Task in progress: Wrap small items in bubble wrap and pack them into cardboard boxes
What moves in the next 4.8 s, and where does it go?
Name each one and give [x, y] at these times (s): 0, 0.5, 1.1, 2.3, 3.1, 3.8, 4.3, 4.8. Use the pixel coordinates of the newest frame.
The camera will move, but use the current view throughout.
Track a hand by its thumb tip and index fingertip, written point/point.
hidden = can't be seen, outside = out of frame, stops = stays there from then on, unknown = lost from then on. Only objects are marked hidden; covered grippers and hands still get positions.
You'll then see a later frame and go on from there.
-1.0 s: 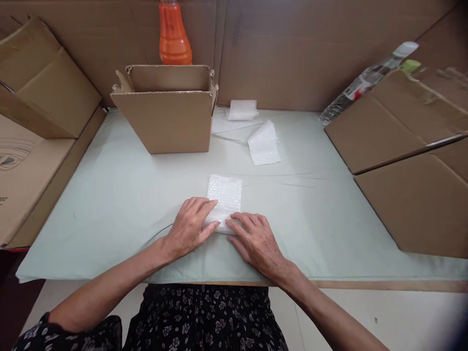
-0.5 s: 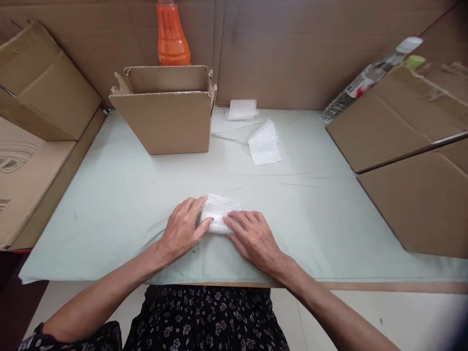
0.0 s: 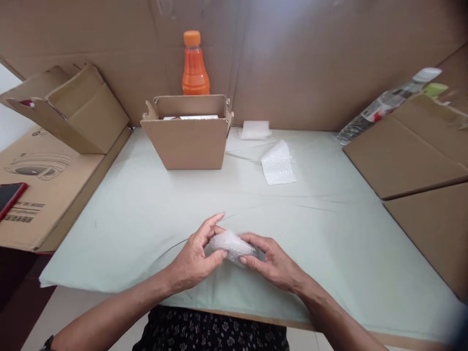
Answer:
bubble wrap piece: [232, 245] [248, 226] [302, 156] [226, 175] [224, 175] [327, 221] hidden hidden
cardboard box with white carton: [190, 135] [196, 134] [186, 184] [189, 190] [183, 187] [272, 227] [370, 188] [368, 158]
left hand: [224, 244]/[220, 210] [169, 133]/[175, 131] [152, 180]/[169, 176] [190, 182]/[212, 186] unknown
right hand: [237, 255]/[231, 238] [251, 229]/[245, 224] [294, 170]/[295, 156] [213, 169]/[222, 168] [259, 192]/[257, 184] [329, 269]/[323, 270] [398, 242]/[416, 225] [364, 211]/[379, 194]

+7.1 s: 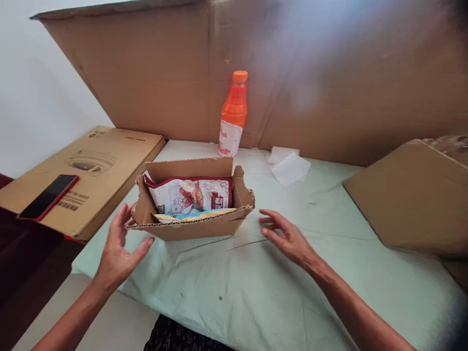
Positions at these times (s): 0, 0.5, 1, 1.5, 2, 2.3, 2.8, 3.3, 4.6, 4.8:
cardboard box with snack bags: [192, 202] [225, 190] [220, 195] [228, 189] [229, 185] [227, 159] [224, 155] stops
bubble wrap strip: [282, 154] [282, 154] [281, 152] [303, 220] [304, 227] [304, 227] [287, 226] [270, 247] [245, 289] [244, 292]
left hand: [150, 238]/[131, 209] [201, 215]/[191, 202] [199, 214]/[190, 201] [199, 214]/[192, 200] [201, 208]/[194, 200] [203, 182]/[196, 167] [212, 233]/[207, 214] [239, 245]/[237, 229] [229, 296]/[238, 275] [230, 298]/[238, 276]
right hand: [262, 226]/[258, 210] [282, 197]/[275, 190] [289, 140]/[290, 147] [331, 229]/[327, 222] [263, 218]/[262, 201] [255, 185]/[252, 174] [300, 225]/[297, 221] [299, 300]/[293, 296] outside outside

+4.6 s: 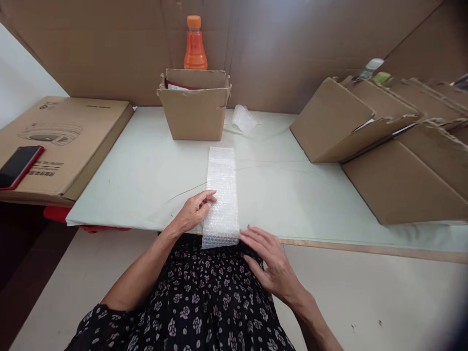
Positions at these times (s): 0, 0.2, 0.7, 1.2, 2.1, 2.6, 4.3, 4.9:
cardboard box with snack bags: [195, 107] [195, 107] [195, 107] [195, 107] [195, 107] [195, 107] [207, 144] [203, 144]
bubble wrap strip: [221, 197] [221, 198] [223, 181] [224, 176] [224, 177] [214, 181] [235, 86] [181, 141]
left hand: [210, 204]/[216, 193] [211, 205]/[217, 194] [212, 209]/[215, 195] [213, 196]/[219, 190] [212, 192]/[220, 179] [211, 189]/[199, 173] [182, 153]/[191, 149] [170, 157]/[178, 154]
right hand: [247, 254]/[236, 238] [248, 240]/[231, 231] [237, 203]/[241, 192] [236, 202]/[233, 189] [234, 193]/[228, 183] [226, 189]/[222, 183] [241, 104]/[239, 99] [199, 144]/[198, 151]

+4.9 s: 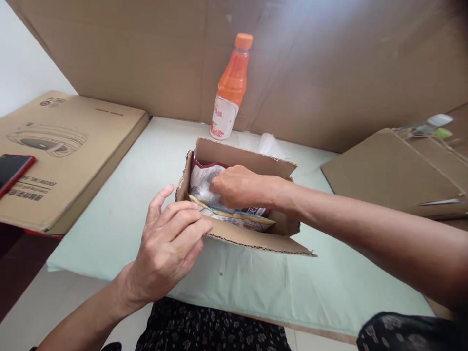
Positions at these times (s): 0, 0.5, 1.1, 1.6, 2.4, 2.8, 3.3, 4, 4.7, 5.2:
cardboard box with snack bags: [238, 200] [238, 199] [280, 201] outside [379, 246] stops
bubble wrap strip: [207, 189] [223, 201] [265, 201] hidden hidden hidden hidden hidden hidden hidden
smartphone in red case: [13, 173] [13, 173] [13, 173] [13, 173] [13, 173] [13, 173] [4, 168] [183, 194] [211, 199] [206, 200]
left hand: [197, 227]/[210, 227] [178, 224]/[168, 199] [237, 222]/[230, 203] [395, 290]/[373, 244] [282, 266]/[295, 255] [183, 238]/[194, 224] [22, 184]/outside [191, 199]/[168, 178] [199, 193]/[197, 191] [194, 192]/[191, 192]
right hand: [229, 194]/[226, 201] [259, 185]/[260, 185] [310, 244]/[309, 234] outside [347, 279]/[340, 263] [259, 154]/[267, 146] [262, 181]/[263, 173] [186, 222]/[189, 187] [222, 212]/[217, 194] [221, 213]/[215, 193]

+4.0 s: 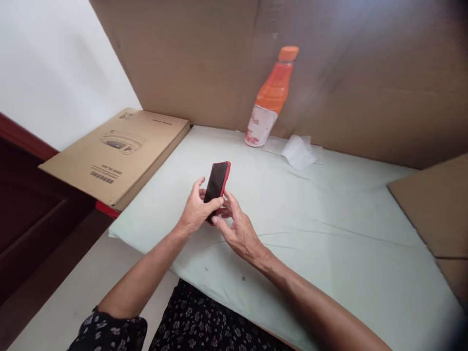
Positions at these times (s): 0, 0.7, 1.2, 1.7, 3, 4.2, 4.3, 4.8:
smartphone in red case: [216, 190] [240, 200] [236, 200] [237, 203] [181, 186] [133, 157] stops
left hand: [222, 198]/[203, 178] [229, 194]/[227, 193] [224, 193]/[221, 194] [226, 195]/[223, 194] [173, 180]/[171, 181] unknown
right hand: [215, 218]/[221, 187] [251, 216]/[247, 199] [249, 216]/[245, 198] [250, 216]/[245, 199] [252, 216]/[249, 205] [284, 188]/[280, 178] [285, 173]/[286, 162] [373, 166]/[385, 152]

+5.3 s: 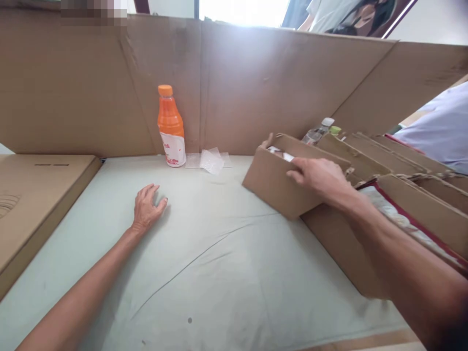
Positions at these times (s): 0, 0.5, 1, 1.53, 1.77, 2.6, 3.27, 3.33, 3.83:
bubble wrap piece: hidden [238, 208] [216, 178] [202, 162] [202, 162] [202, 162] [202, 162] [202, 162] [210, 177]
cardboard box with white carton: [292, 178] [203, 225] [186, 194] [177, 173] [172, 173] [160, 175] [170, 175] [170, 172] [177, 183]
bubble wrap sheet: [212, 161] [212, 161] [212, 161] [212, 161] [212, 161] [220, 157] [238, 182] stops
left hand: [165, 199]/[162, 188] [160, 261]/[158, 233] [160, 227]/[155, 215] [152, 202]/[149, 198] [151, 202]/[148, 200] [150, 205]/[144, 200] [150, 205]/[145, 197] [149, 206]/[144, 199] [145, 213]/[145, 212]
right hand: [280, 174]/[291, 175] [277, 216]/[271, 208] [219, 218]/[215, 204] [207, 205]/[205, 189] [205, 207]/[203, 189] [229, 159]/[228, 157] [210, 193]/[208, 176] [206, 197]/[204, 177] [211, 216]/[212, 191]

